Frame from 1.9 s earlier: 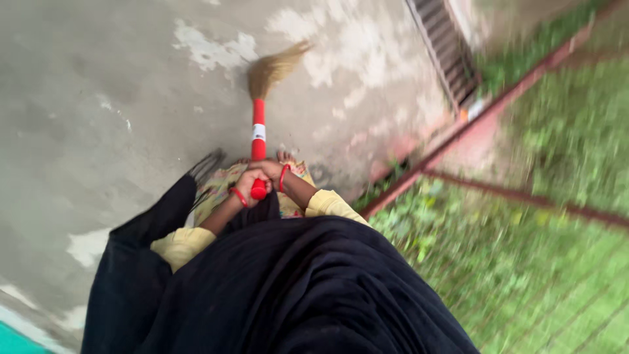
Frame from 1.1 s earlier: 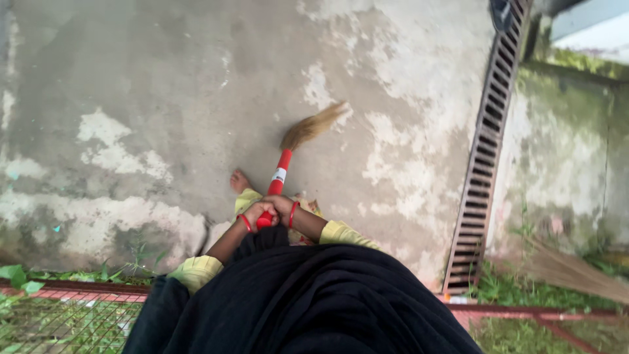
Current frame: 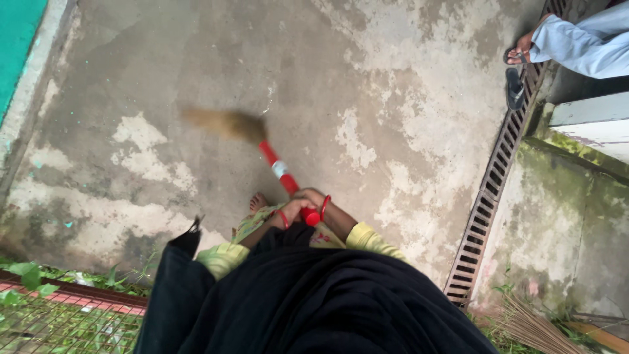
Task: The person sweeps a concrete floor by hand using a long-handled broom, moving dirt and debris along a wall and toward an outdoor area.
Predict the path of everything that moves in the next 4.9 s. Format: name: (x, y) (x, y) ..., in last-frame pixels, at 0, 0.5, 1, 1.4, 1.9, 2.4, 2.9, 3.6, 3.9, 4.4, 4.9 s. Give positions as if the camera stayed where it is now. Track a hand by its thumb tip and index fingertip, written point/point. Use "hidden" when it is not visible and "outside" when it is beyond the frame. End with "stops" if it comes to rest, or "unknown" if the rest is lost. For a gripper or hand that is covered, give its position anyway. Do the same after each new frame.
grass broom with red handle: (267, 150) (223, 93) (251, 70) outside outside outside outside outside outside outside outside
left hand: (314, 204)/(320, 207) (290, 165)/(297, 165) (302, 122)/(308, 126) (261, 87)/(268, 88) (209, 25)/(216, 30) outside outside outside outside outside outside
right hand: (288, 195)/(287, 196) (263, 159)/(266, 162) (282, 116)/(280, 117) (238, 72)/(239, 76) (182, 14)/(184, 26) outside outside outside outside outside outside

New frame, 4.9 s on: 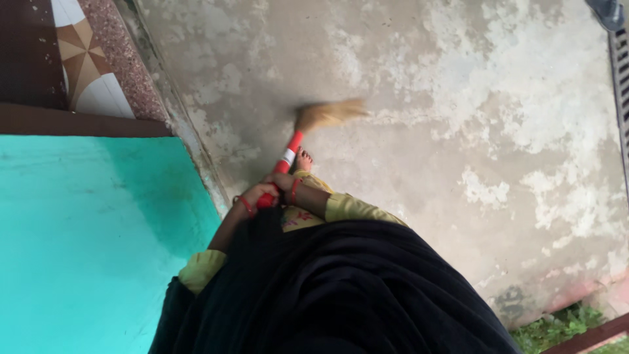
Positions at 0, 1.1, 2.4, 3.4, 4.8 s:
grass broom with red handle: (296, 141) (206, 6) outside outside outside
left hand: (277, 192)/(278, 194) (208, 75)/(210, 77) outside outside outside
right hand: (264, 178)/(262, 182) (191, 65)/(196, 66) outside outside outside

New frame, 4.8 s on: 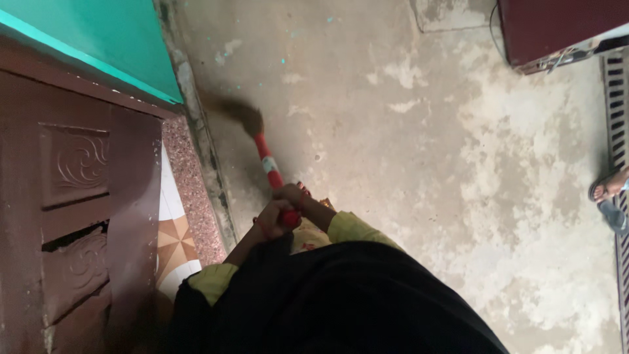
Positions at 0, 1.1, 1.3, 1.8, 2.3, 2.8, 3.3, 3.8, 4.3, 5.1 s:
grass broom with red handle: (261, 146) (248, 159) (226, 120) (290, 161) (282, 133) (329, 101) (278, 137) (217, 62) (306, 170) (310, 179)
left hand: (291, 207)/(296, 205) (197, 216)/(204, 212) (196, 190)/(200, 189) (225, 210)/(227, 211) (238, 179)/(238, 182) (270, 169)/(270, 172) (233, 172)/(232, 176) (208, 155)/(211, 159) (252, 190)/(251, 190) (252, 208)/(251, 208)
right hand: (273, 198)/(276, 200) (202, 191)/(205, 193) (192, 170)/(193, 171) (232, 189)/(233, 189) (231, 159)/(235, 158) (268, 145)/(274, 143) (236, 152)/(236, 152) (203, 133)/(201, 133) (261, 169)/(259, 170) (258, 184)/(258, 183)

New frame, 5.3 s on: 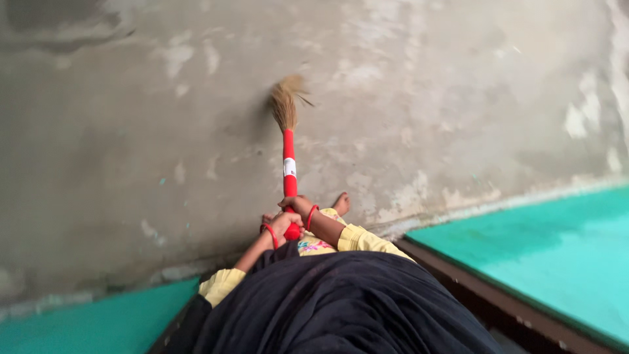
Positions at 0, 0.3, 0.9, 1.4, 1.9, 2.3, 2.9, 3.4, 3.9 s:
grass broom with red handle: (288, 146) (383, 158) (417, 163) (470, 139) (494, 162) (510, 86) (572, 150) (586, 73) outside
left hand: (299, 222)/(299, 221) (340, 217)/(341, 216) (380, 202)/(379, 202) (424, 196)/(424, 195) (445, 177)/(445, 178) (472, 145)/(471, 146) (533, 153)/(532, 153) (564, 129)/(561, 131) (600, 131)/(596, 131)
right hand: (282, 203)/(284, 204) (339, 193)/(350, 194) (374, 181)/(375, 182) (424, 173)/(422, 172) (451, 160)/(447, 161) (467, 125)/(469, 125) (536, 137)/(530, 139) (552, 110)/(548, 112) (602, 115)/(595, 118)

